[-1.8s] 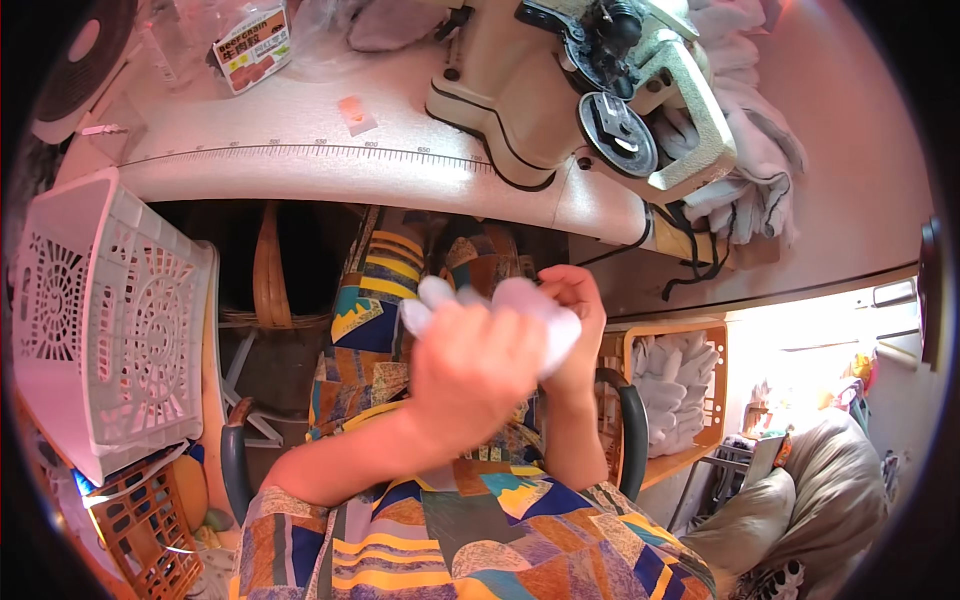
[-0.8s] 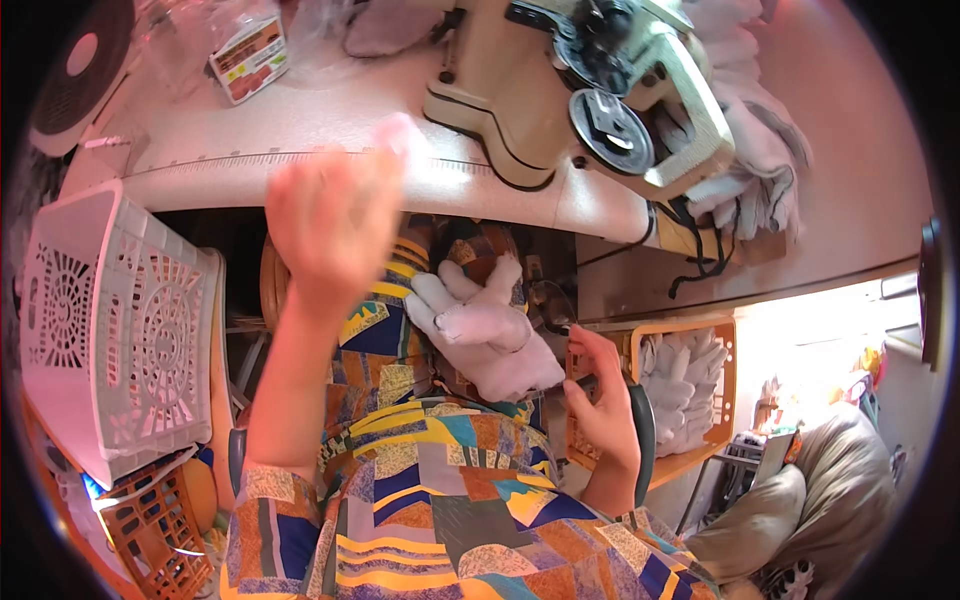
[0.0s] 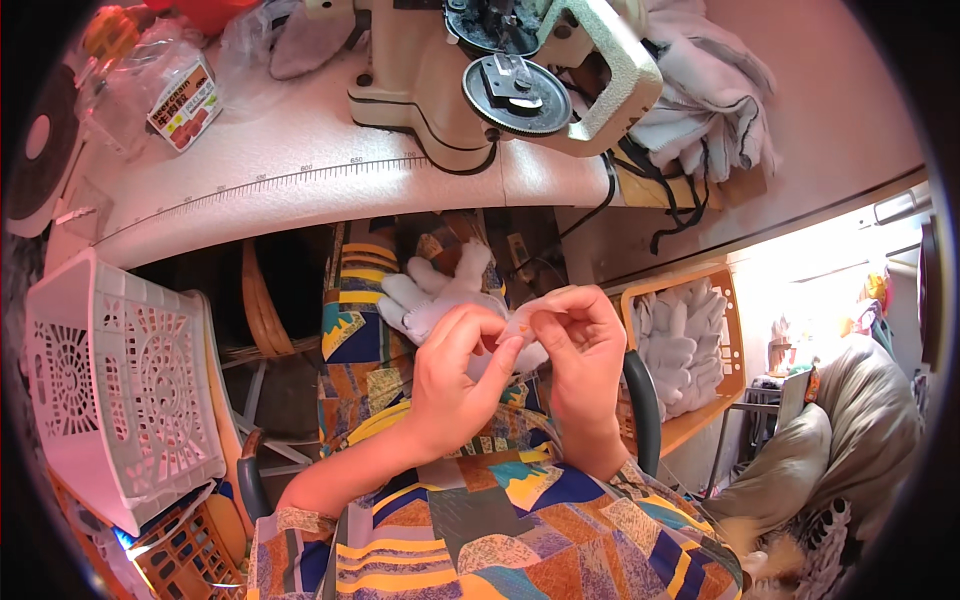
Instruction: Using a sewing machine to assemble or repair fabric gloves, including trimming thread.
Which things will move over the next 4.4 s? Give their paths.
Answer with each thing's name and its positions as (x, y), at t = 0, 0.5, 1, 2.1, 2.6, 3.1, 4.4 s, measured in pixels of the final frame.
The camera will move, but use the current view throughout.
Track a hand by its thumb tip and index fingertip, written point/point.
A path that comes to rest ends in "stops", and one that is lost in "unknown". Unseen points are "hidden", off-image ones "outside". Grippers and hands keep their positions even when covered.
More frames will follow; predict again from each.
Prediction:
white fleece glove with black lining: (447, 304) (449, 316) (481, 297) (445, 271) (449, 267) (448, 271) (430, 154)
small white care label: (519, 325) (540, 363) (491, 357) (503, 243) (459, 268) (460, 274) hidden
left hand: (517, 351)/(503, 341) (520, 384)/(516, 361) (441, 286)/(464, 253) (418, 235)/(415, 248) (429, 254)/(430, 262) (436, 261)/(426, 254) (427, 112)/(416, 94)
right hand: (532, 322)/(542, 300) (566, 360)/(563, 345) (511, 349)/(517, 338) (503, 254)/(515, 245) (455, 255)/(459, 237) (458, 264)/(468, 247) (508, 117)/(536, 102)

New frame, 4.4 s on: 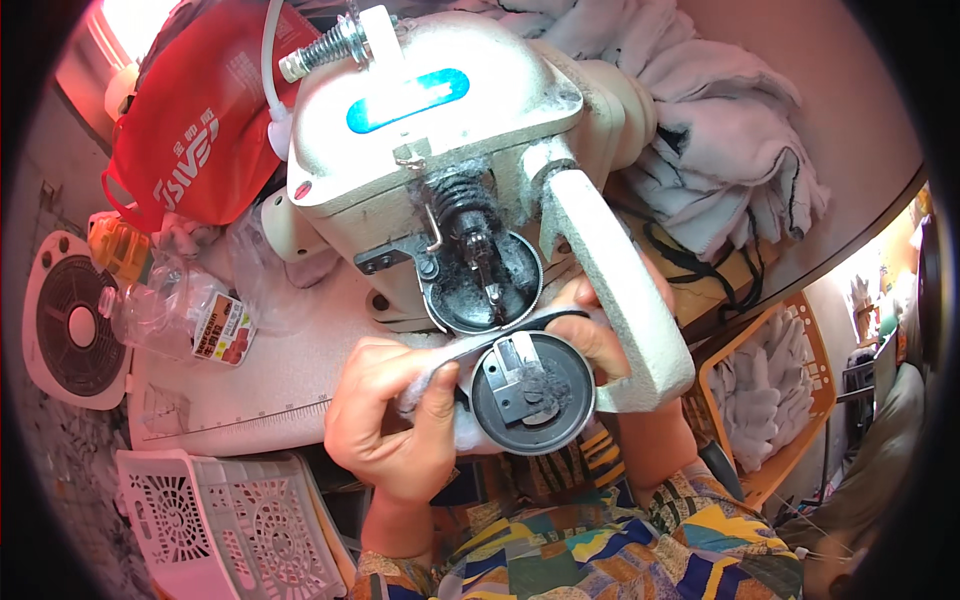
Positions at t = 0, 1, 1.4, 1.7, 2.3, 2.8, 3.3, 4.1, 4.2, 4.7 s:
white fleece glove with black lining: (473, 375) (566, 322) (573, 322) (557, 338) (546, 477) (550, 486) (557, 518) (550, 505) (551, 500) (560, 500)
small white care label: hidden hidden hidden hidden (558, 455) (551, 496) (555, 518) (542, 498) (542, 495) (550, 492)
red-handled thread snips: hidden hidden hidden hidden hidden hidden hidden (634, 396) (633, 398) (594, 466)
left hand: (453, 362)/(434, 357) (464, 358)/(451, 358) (451, 357)/(420, 346) (449, 353)/(410, 348) (513, 452)/(496, 447) (554, 502)/(532, 495) (549, 514)/(573, 502) (530, 496)/(552, 470) (528, 493)/(550, 463) (534, 491)/(556, 454)
right hand: (536, 330)/(563, 290) (587, 288)/(647, 279) (589, 289)/(637, 270) (536, 340)/(531, 327) (555, 476)/(553, 443) (563, 497)/(563, 488) (589, 418)/(592, 408) (626, 399)/(618, 410) (639, 402)/(626, 415) (595, 465)/(590, 470)

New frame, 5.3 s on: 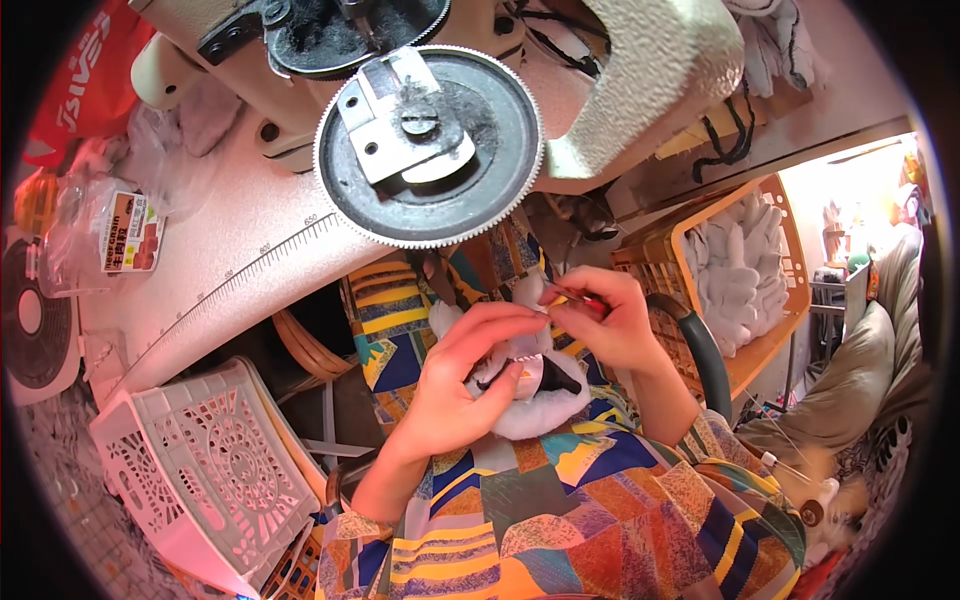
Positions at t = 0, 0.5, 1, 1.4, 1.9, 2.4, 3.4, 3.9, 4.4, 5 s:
white fleece glove with black lining: (533, 382) (534, 382) (530, 379) (543, 364) (872, 259) (746, 262) (746, 262) hidden hidden hidden
small white care label: (526, 375) (530, 376) (519, 380) (548, 363) hidden hidden hidden hidden hidden hidden
red-handled thread snips: (582, 300) (581, 263) (616, 241) hidden hidden hidden hidden hidden hidden hidden
white fleece glove with dark seams: hidden hidden hidden hidden hidden hidden hidden (546, 300) (471, 302) (361, 343)
left hand: (514, 371)/(539, 329) (518, 372)/(540, 331) (502, 376)/(516, 348) (535, 371)/(540, 344) (479, 364)/(465, 300) (482, 349)/(466, 310) (502, 374)/(500, 346) (535, 371)/(480, 277) (458, 341)/(432, 316) (347, 383)/(328, 357)
right hand: (551, 311)/(542, 282) (574, 281)/(565, 282) (601, 241)/(597, 240) (562, 393)/(548, 314) (878, 318)/(886, 304) (781, 240)/(781, 232) unknown

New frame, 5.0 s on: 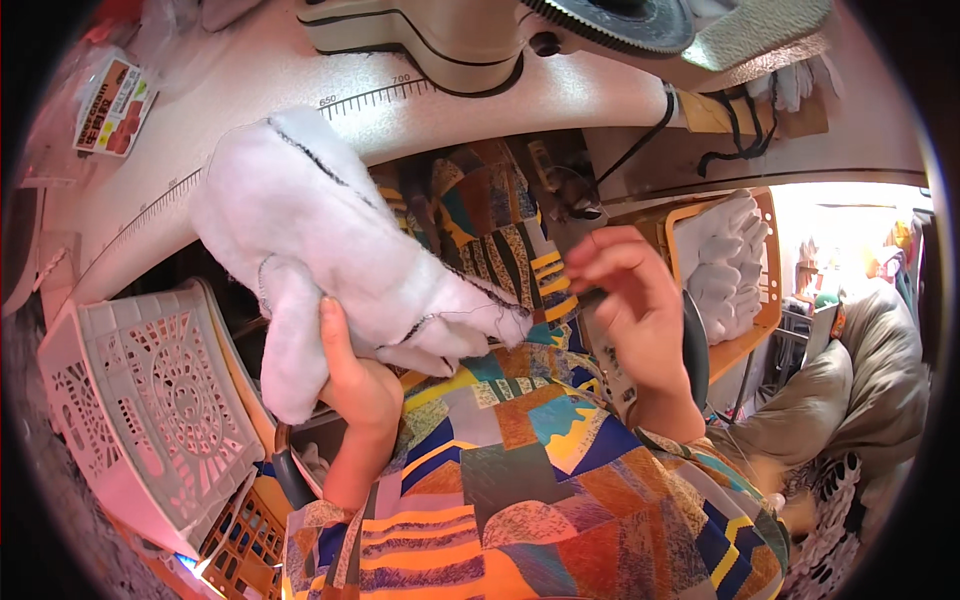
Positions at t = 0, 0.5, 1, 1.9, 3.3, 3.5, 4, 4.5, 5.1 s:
red-handled thread snips: hidden hidden hidden hidden hidden hidden (586, 241) (538, 296) (551, 291)
white fleece glove with dark seams: (342, 262) (338, 269) (324, 270) (317, 261) (375, 250) (383, 243) (442, 249) (456, 256) (461, 251)
left hand: (321, 305)/(301, 276) (315, 306)/(300, 277) (300, 309)/(287, 278) (311, 304)/(290, 275) (451, 262)/(448, 260) (456, 261)/(453, 257) (469, 258)/(468, 255) (482, 259)/(479, 253) (482, 265)/(476, 259)
right hand: (589, 312)/(589, 270) (561, 287)/(563, 287) (639, 219)/(649, 209) (485, 326)/(488, 279) (590, 164)/(581, 163) (549, 197)/(544, 201) (594, 224)/(580, 225) (522, 303)/(532, 280) (541, 295)/(547, 280)

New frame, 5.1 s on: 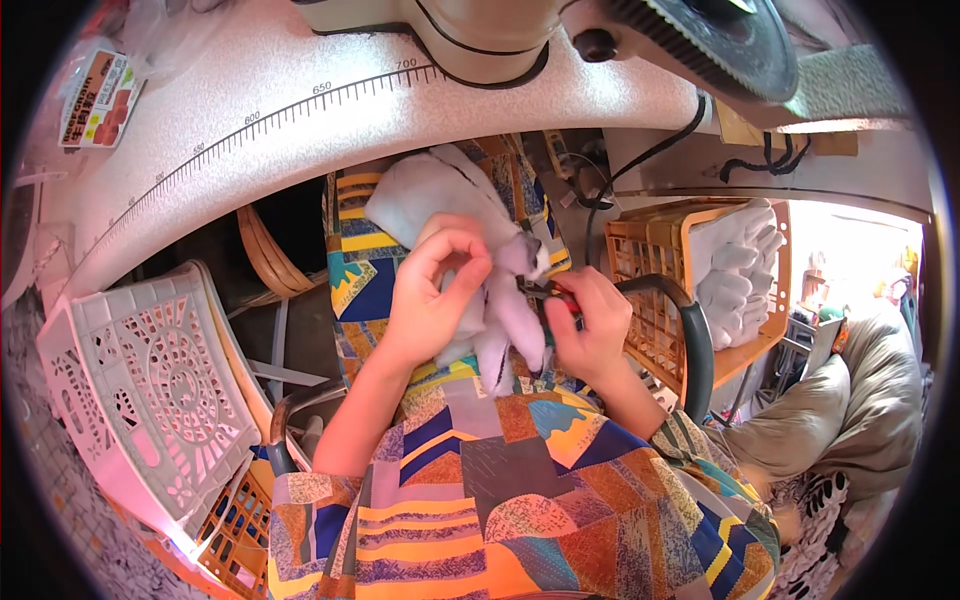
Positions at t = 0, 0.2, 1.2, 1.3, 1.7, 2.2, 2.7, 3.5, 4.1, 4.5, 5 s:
red-handled thread snips: (559, 295) (610, 288) hidden hidden hidden hidden hidden hidden hidden hidden (504, 351)
white fleece glove with dark seams: (468, 252) (469, 240) (469, 284) (443, 278) (449, 271) (445, 261) (449, 271) (423, 259) (420, 272) (432, 286) (432, 294)
left hand: (489, 266)/(483, 259) (511, 325)/(504, 318) (436, 399)/(452, 271) (434, 399)/(417, 252) (396, 330)/(383, 227) (305, 311)/(393, 220) (373, 281)/(369, 229) (353, 271)/(345, 255) (444, 310)/(395, 250) (450, 338)/(415, 308) (452, 357)/(418, 333)
right hand: (548, 299)/(556, 283) (598, 296)/(594, 278) (553, 227)/(547, 205) (526, 243)/(523, 224) (499, 262)/(512, 205) (489, 252)/(509, 206) (473, 281)/(492, 215) (608, 177)/(574, 160) (583, 192)/(584, 197) (649, 231)/(650, 231) (523, 362)/(510, 340)

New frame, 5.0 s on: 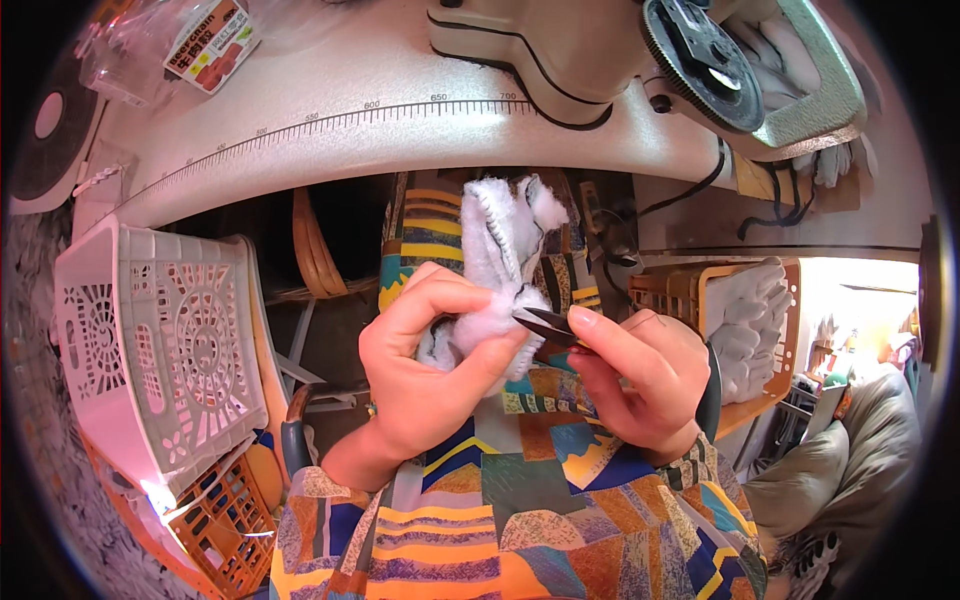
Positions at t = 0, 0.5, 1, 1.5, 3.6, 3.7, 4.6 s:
red-handled thread snips: (561, 330) (576, 324) (584, 336) (716, 320) hidden hidden (558, 350)
white fleece glove with dark seams: (502, 282) (506, 280) (522, 287) (530, 301) (477, 308) (476, 311) (484, 335)
left hand: (512, 337)/(490, 308) (513, 334)/(498, 310) (521, 350)/(517, 324) (525, 361)/(519, 339) (485, 318)/(460, 275) (473, 309)/(455, 277) (497, 337)/(489, 317)
right hand: (570, 350)/(575, 310) (589, 339)/(624, 291) (544, 355)/(566, 308) (666, 336)/(662, 322) unknown

